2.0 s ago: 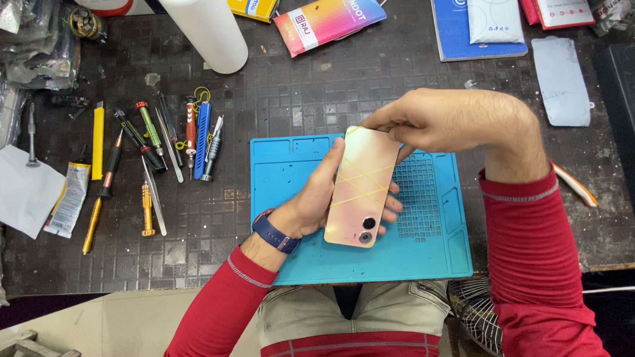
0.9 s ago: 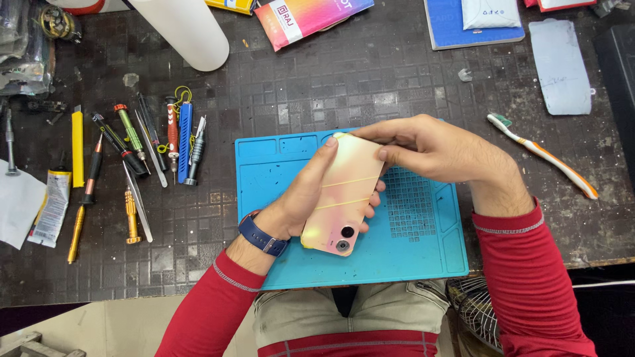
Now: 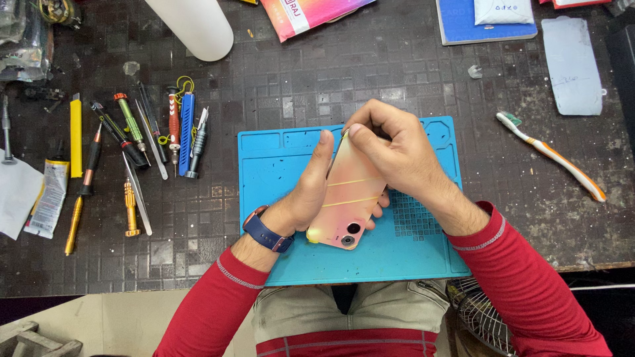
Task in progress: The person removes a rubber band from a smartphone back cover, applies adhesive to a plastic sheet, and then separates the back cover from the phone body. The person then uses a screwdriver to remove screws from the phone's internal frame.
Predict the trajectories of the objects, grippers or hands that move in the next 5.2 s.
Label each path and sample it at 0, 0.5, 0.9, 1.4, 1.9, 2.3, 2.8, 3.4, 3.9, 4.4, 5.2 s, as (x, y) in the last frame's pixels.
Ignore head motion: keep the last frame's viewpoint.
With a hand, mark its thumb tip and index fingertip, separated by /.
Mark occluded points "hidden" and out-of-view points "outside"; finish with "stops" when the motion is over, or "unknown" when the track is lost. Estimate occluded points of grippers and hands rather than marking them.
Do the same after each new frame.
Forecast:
peach-gold smartphone: (347, 192) (349, 194) (347, 190) (316, 157) (302, 150) (281, 142) (286, 140) (298, 143) (320, 170) (357, 198) (361, 210)
yellow rubber band: (336, 156) (334, 170) (311, 240) (311, 221) (297, 237) stops
yellow rubber band: (348, 191) (349, 193) (348, 191) (322, 156) (313, 152) (297, 145) (302, 142) (362, 178) (388, 158) (379, 132) (393, 130)
left hand: (321, 130)/(385, 179) (327, 133)/(387, 185) (327, 134)/(381, 175) (282, 116)/(347, 120) (271, 112)/(335, 115) (241, 113)/(302, 101) (251, 115)/(312, 94) (270, 118)/(311, 95) (286, 119)/(351, 133) (351, 160)/(365, 143) (344, 162)/(347, 156)
right hand: (354, 129)/(350, 135) (350, 117)/(366, 147) (355, 121)/(369, 149) (341, 147)/(354, 115) (326, 180)/(338, 154) (342, 165)/(335, 148) (349, 175)/(343, 173) (362, 177)/(354, 173) (390, 141)/(385, 139) (384, 127)/(376, 124) (401, 135)/(393, 128)

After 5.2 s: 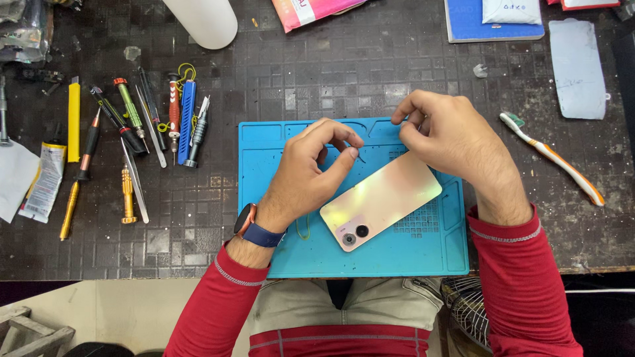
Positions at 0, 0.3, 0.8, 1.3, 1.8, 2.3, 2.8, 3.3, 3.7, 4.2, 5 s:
yellow rubber band: (303, 227) (303, 227) (303, 227) (303, 227) (300, 229) (347, 131) (346, 135) (344, 129) (267, 106) (151, 102) (148, 111)
yellow rubber band: (402, 122) (400, 103) (354, 145) (275, 112) (287, 111) (341, 136) (347, 134) (345, 129) (262, 95) (149, 102) (146, 109)
left hand: (352, 153)/(355, 147) (356, 155)/(358, 138) (354, 154)/(355, 146) (268, 117)/(276, 145) (290, 113)/(296, 139) (338, 138)/(342, 128) (343, 139)/(343, 132) (340, 139)/(338, 136) (253, 95)/(266, 90) (144, 112)/(148, 98) (140, 109)/(129, 93)
right hand: (410, 127)/(402, 119) (409, 96)/(407, 94) (366, 150)/(367, 138) (317, 227)/(302, 202) (307, 227)/(310, 215) (356, 131)/(361, 122) (351, 133)/(347, 121) (351, 136)/(354, 128) (357, 130)/(359, 126) (347, 190)/(341, 166) (369, 238)/(344, 195)

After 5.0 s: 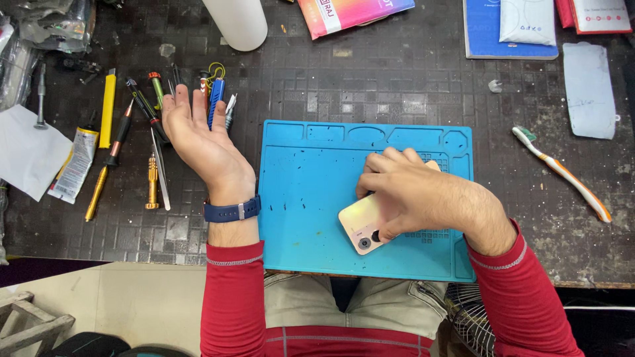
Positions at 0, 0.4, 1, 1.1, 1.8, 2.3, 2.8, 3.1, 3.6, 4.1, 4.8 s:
peach-gold smartphone: (391, 207) (390, 181) (370, 186) (371, 200) (355, 245) (357, 227) stops
small translucent plastic scrap: (495, 86) (495, 86) (495, 86) (495, 86) (497, 88) (480, 80) (384, 140) (374, 156) stops
left hand: (178, 106)/(166, 91) (253, 97)/(289, 98) (365, 166)/(364, 167) (369, 181)/(362, 183) (367, 228)/(384, 206) (359, 182)/(378, 163) (365, 162)/(366, 152) (372, 178)/(370, 169) (371, 161)/(371, 143) (375, 160)/(375, 145) (372, 158)/(371, 149)
right hand: (384, 243)/(361, 200) (375, 198)/(379, 165) (436, 101)/(432, 116) (456, 88)/(444, 109) (502, 94)/(511, 92) (486, 81)/(491, 86) (390, 142)/(391, 137) (378, 155)/(381, 149) (381, 152)/(380, 146) (381, 152)/(378, 149) (380, 156)/(382, 155)

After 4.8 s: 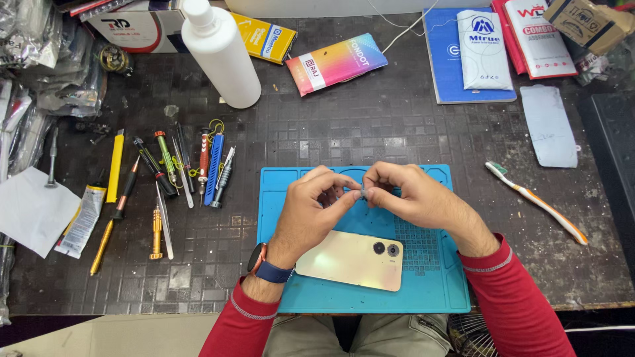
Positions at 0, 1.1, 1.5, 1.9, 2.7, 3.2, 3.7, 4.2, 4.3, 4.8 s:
peach-gold smartphone: (348, 260) (348, 260) (348, 260) (343, 261) (369, 210) (366, 231) (373, 235) (370, 232) (370, 232) (365, 234)
small translucent plastic scrap: (363, 192) (425, 49) stops
printed plastic sheet with pale blue back: (549, 126) (549, 126) (549, 126) (549, 126) (549, 126) (549, 126) (549, 126) (549, 126) (547, 117) (534, 114)
left hand: (359, 195)/(357, 188) (314, 163)/(324, 165) (364, 221)/(359, 210) (329, 169)/(324, 166) (340, 179)/(343, 194) (348, 185)/(347, 205) (345, 180)/(334, 206) (343, 181)/(337, 206) (342, 181)/(338, 206) (331, 180)/(343, 206)
right hand: (366, 193)/(368, 192) (474, 122)/(479, 105) (437, 138)/(447, 128) (337, 298)/(333, 230) (359, 187)/(375, 177) (368, 178)/(375, 189) (371, 174)/(385, 189) (533, 121)/(579, 108) (530, 131)/(594, 126) (526, 124)/(527, 121)

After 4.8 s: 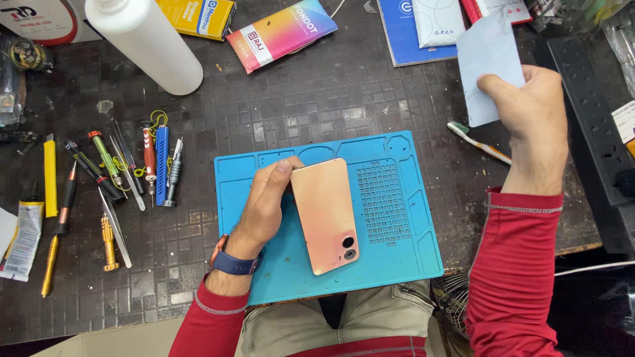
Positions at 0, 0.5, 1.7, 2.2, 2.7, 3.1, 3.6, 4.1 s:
peach-gold smartphone: (325, 216) (331, 212) (324, 228) (322, 231) (320, 230) (315, 260) (317, 231) (308, 248)
printed plastic sheet with pale blue back: (491, 67) (366, 83) (334, 119) (341, 184) (329, 186) (318, 207) (318, 190) (321, 197)
left hand: (285, 164)/(305, 189) (317, 177)/(352, 168) (319, 177)/(360, 202) (319, 176)/(362, 197) (318, 176)/(361, 199) (318, 177)/(352, 189) (321, 174)/(356, 188) (323, 179)/(357, 185)
right hand: (485, 79)/(487, 77) (376, 110)/(368, 94) (338, 167)/(338, 148) (338, 174)/(344, 159) (331, 188)/(342, 161) (334, 186)/(338, 167) (332, 181)/(336, 160) (333, 183)/(341, 158)

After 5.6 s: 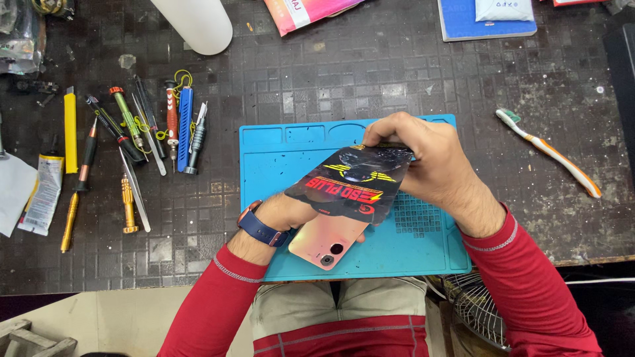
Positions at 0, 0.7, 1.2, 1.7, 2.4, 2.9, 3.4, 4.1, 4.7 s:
peach-gold smartphone: (334, 230) (339, 220) (345, 213) (346, 211) (348, 214) (358, 197) (367, 163) (358, 205) (358, 207)
printed plastic sheet with pale blue back: (355, 181) (365, 177) (370, 88) (354, 84) (355, 93) (387, 68) (515, 133) (456, 232) (464, 205)
left hand: (358, 195)/(372, 185) (351, 172)/(381, 185) (347, 165)/(387, 198) (310, 128)/(388, 171) (318, 133)/(389, 171) (357, 175)/(383, 173) (347, 138)/(347, 136) (377, 160)/(370, 153) (376, 159)/(364, 161)
right hand: (364, 163)/(376, 137) (364, 165)/(373, 142) (373, 158)/(370, 148) (372, 155)/(361, 137) (371, 151)/(362, 134) (379, 137)/(381, 109) (436, 180)/(440, 157) (386, 251)/(384, 238) (388, 226)/(387, 221)

